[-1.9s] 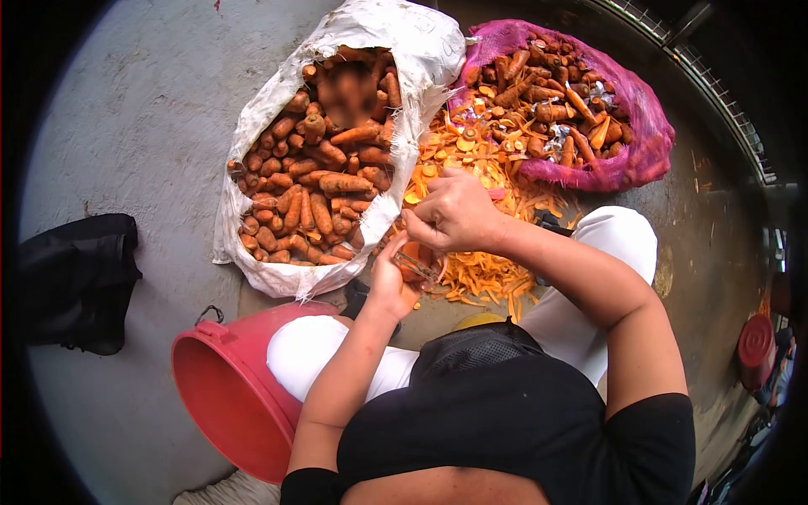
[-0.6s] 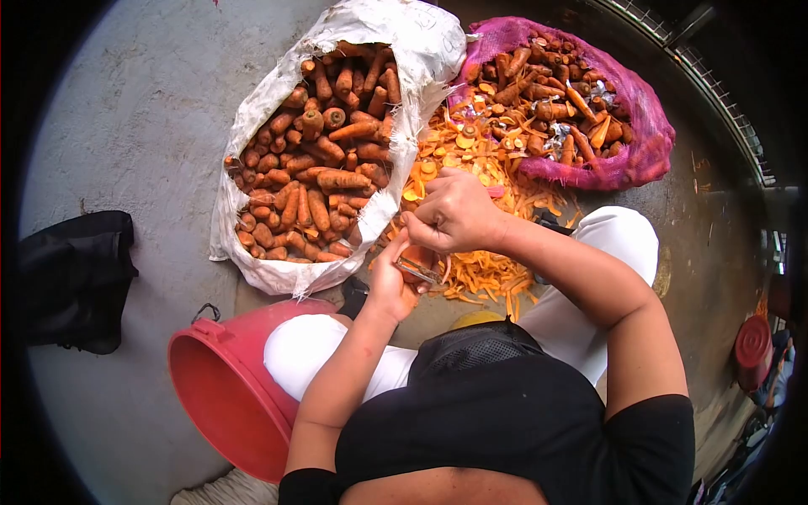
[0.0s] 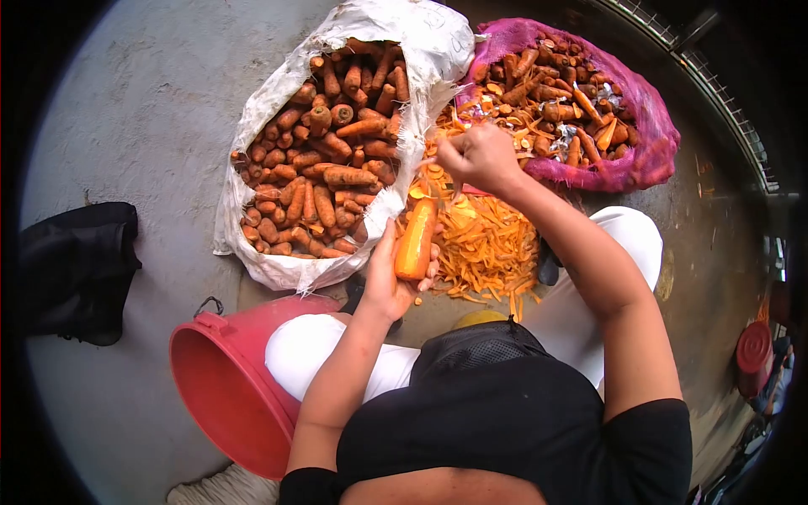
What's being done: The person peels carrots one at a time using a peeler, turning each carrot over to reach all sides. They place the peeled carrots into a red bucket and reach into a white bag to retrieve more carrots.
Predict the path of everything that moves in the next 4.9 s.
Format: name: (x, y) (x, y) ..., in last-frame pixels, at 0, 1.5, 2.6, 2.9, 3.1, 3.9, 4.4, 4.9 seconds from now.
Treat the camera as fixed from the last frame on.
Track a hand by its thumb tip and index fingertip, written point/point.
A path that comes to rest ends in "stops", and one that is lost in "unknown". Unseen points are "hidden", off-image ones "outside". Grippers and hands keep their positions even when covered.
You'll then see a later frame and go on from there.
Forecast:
metal Y-shaped peeler: (444, 184) (425, 249) (429, 225) (424, 251) (424, 255) (421, 255) (428, 234) (425, 242)
left hand: (391, 222)/(433, 225) (392, 224)/(425, 232) (389, 219)/(421, 228) (397, 226)/(428, 235) (398, 229)/(429, 236) (400, 223)/(425, 230) (409, 233)/(434, 243) (392, 221)/(419, 224)
right hand: (441, 143)/(455, 162) (413, 207)/(437, 216) (423, 178)/(439, 192) (415, 212)/(438, 221) (416, 213)/(437, 224) (411, 213)/(436, 222) (423, 193)/(443, 203) (418, 200)/(441, 214)

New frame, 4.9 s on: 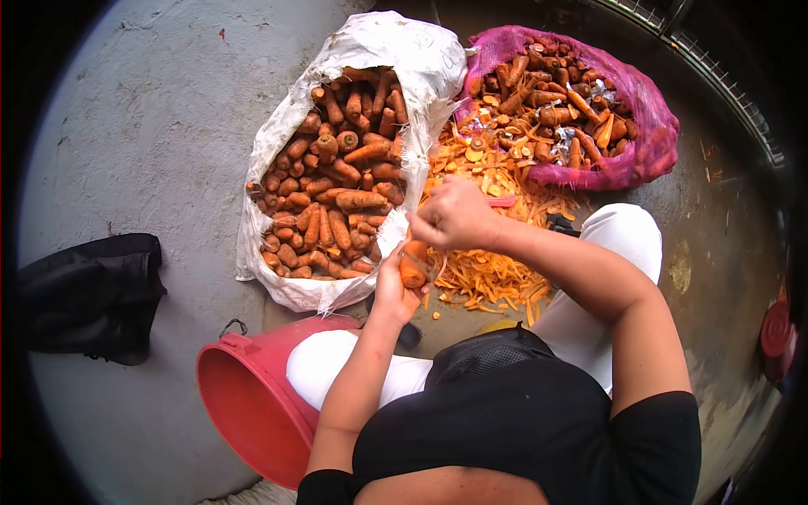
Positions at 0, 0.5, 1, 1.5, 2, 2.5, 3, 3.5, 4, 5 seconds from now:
medium carrot: (414, 259) (433, 266) (419, 263) (435, 264) (426, 265) (425, 255) (431, 260) (423, 259) (434, 262) (422, 265)
metal Y-shaped peeler: (423, 258) (465, 189) (422, 266) (467, 183) (428, 267) (444, 213) (441, 230) (433, 253) (469, 190) (428, 272)
left hand: (395, 241)/(420, 241) (416, 251)/(447, 255) (403, 244)/(427, 244) (417, 249)/(445, 256) (410, 243)/(434, 246) (405, 239)/(440, 245) (413, 245)/(438, 249) (406, 243)/(430, 240) (417, 247)/(442, 252) (403, 245)/(430, 243)
right hand: (413, 220)/(436, 230) (460, 158)/(481, 171) (412, 227)/(434, 234) (467, 145)/(483, 160) (417, 229)/(440, 235) (440, 172)/(458, 189) (436, 192)/(457, 208) (422, 210)/(443, 220) (464, 157)/(484, 172) (418, 237)/(442, 244)

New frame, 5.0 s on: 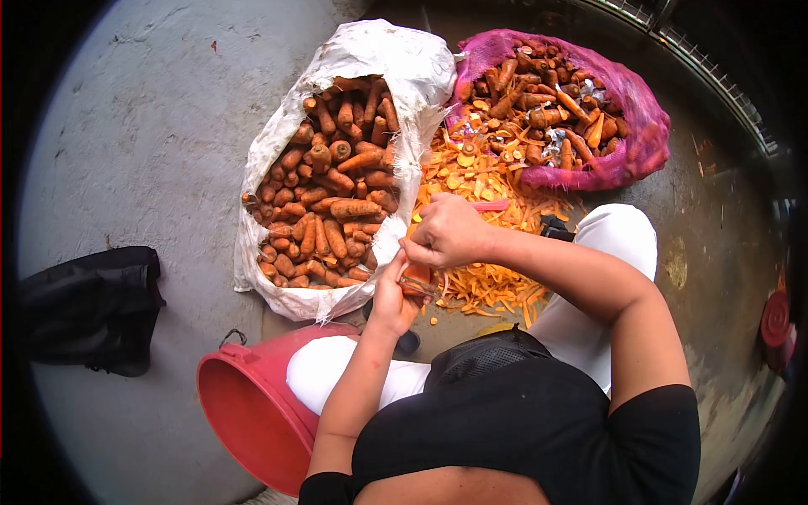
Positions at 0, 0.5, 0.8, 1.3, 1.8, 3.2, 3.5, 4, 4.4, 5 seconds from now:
medium carrot: (415, 271) (416, 267) (414, 272) (428, 269) (416, 253) (423, 253) (408, 244) (398, 238) (406, 227) (413, 263)
metal Y-shaped peeler: (420, 278) (447, 206) (420, 277) (476, 175) (426, 246) (475, 171) (475, 205) (463, 213) (451, 200) (467, 232)
pink-handled knife: (486, 206) (486, 206) (486, 206) (486, 206) (486, 206) (486, 206) (486, 206) (461, 197) (443, 207) (452, 276)
left hand: (396, 252)/(423, 249) (403, 255)/(431, 255) (399, 252)/(420, 247) (412, 254)/(444, 256) (398, 238)/(422, 239) (406, 235)/(436, 248) (384, 229)/(421, 237) (385, 231)/(392, 229) (411, 233)/(391, 227) (416, 277)/(407, 261)
right hand: (409, 244)/(434, 250) (443, 169)/(465, 188) (406, 243)/(429, 247) (480, 145)/(496, 163) (411, 215)/(435, 222) (475, 159)/(493, 170) (478, 225)/(498, 205) (474, 220)/(478, 209) (440, 202)/(439, 203) (450, 237)/(442, 226)

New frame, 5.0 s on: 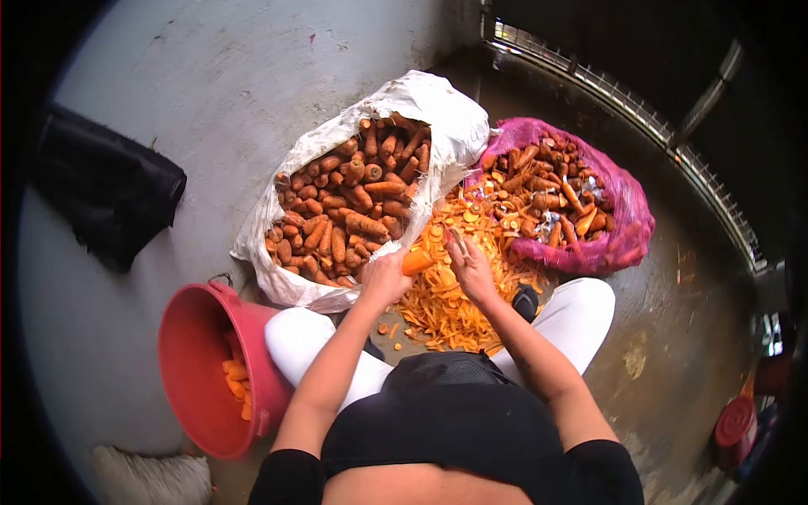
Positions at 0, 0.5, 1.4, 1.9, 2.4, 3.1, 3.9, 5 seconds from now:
medium carrot: (412, 263) (412, 254) (405, 257) (406, 261) (404, 265) (386, 267) (394, 269) (403, 260)
metal Y-shaped peeler: (461, 247) (457, 281) (447, 277) (445, 275) (442, 277) (466, 262) (453, 271) (446, 293)
pink-handled knife: (452, 242) (444, 272) (429, 272) (428, 272) (426, 277) (450, 265) (439, 278) (422, 281)
left hand: (410, 274)/(407, 260) (399, 264)/(399, 252) (392, 264)/(394, 256) (397, 269)/(395, 257) (403, 280)/(400, 270) (417, 275)/(404, 273) (375, 255)/(399, 257) (395, 276)/(392, 251)
right hand: (448, 246)/(444, 240) (443, 282)/(438, 277) (438, 276)/(433, 285) (436, 275)/(434, 291) (434, 278)/(434, 291) (455, 259)/(454, 274) (445, 268)/(446, 284) (430, 288)/(427, 281)

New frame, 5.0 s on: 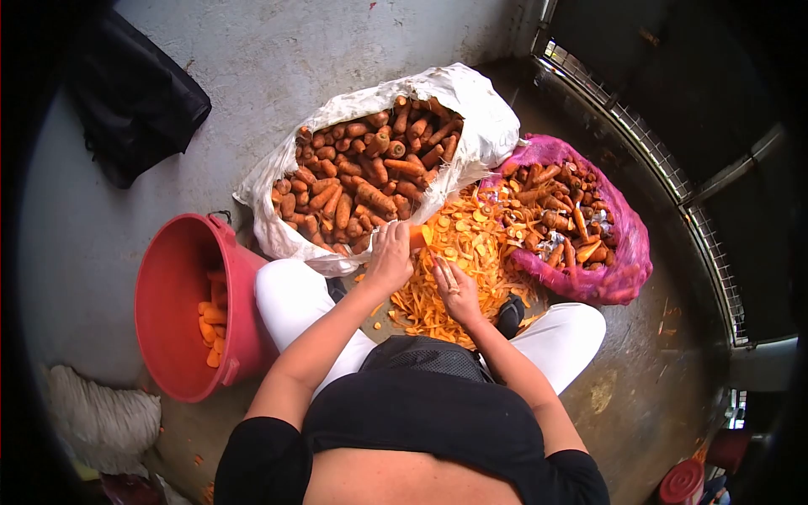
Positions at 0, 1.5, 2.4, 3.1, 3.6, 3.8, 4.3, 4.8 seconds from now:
medium carrot: (415, 237) (410, 235) (225, 219) hidden hidden hidden hidden hidden
metal Y-shaped peeler: (449, 280) (471, 273) (457, 280) (456, 280) (452, 268) (454, 272) (455, 268) (450, 248)
pink-handled knife: (434, 261) (463, 261) (452, 279) (451, 280) (447, 267) (450, 271) (450, 266) (447, 248)
left hand: (403, 251)/(407, 226) (420, 253)/(419, 227) (202, 220)/(215, 206) (265, 177)/(276, 172) (345, 217)/(328, 219) (348, 216)/(328, 217) (350, 215)/(335, 217) (330, 183)/(327, 191)
right hand: (436, 271)/(434, 264) (464, 266)/(467, 265) (450, 278)/(456, 292) (448, 280)/(458, 295) (446, 267)/(452, 276) (447, 271)/(450, 281) (447, 264)/(447, 269) (446, 244)/(443, 255)

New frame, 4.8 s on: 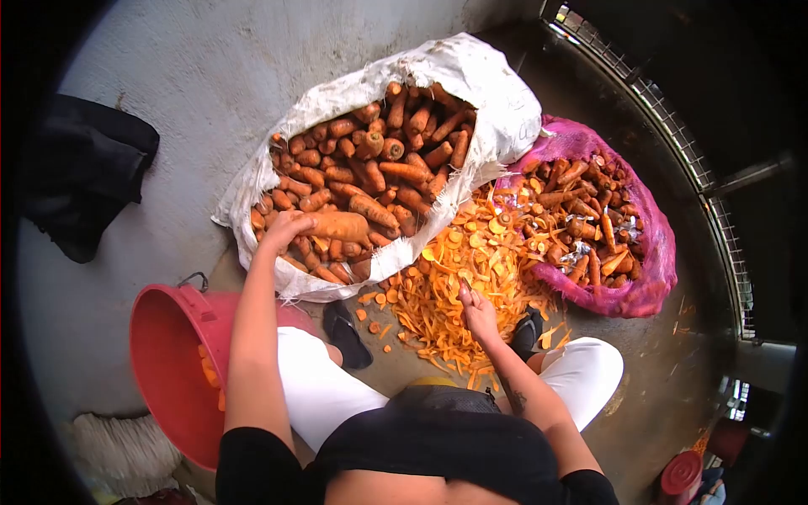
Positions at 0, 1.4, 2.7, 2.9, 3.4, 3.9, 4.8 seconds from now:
metal Y-shaped peeler: (467, 292) (455, 309) (457, 307) (461, 303) (465, 292) (472, 314) (502, 264)
pink-handled knife: (463, 292) (443, 295) (442, 297) (440, 288) (440, 286) (461, 309) (465, 284)
large thick carrot: (331, 226) (404, 270) (394, 272) (393, 268) (395, 269) (408, 250) (393, 275)
left hand: (312, 219)/(311, 227) (409, 286)/(396, 258) (405, 285)/(393, 262) (407, 282)/(393, 260) (411, 281)/(402, 257) (420, 267)/(403, 244) (397, 239)/(406, 252)
right hand: (462, 289)/(458, 297) (442, 307)/(442, 304) (443, 303)/(440, 294) (444, 300)/(440, 292) (451, 291)/(441, 299) (462, 305)/(467, 307) (488, 270)/(501, 254)

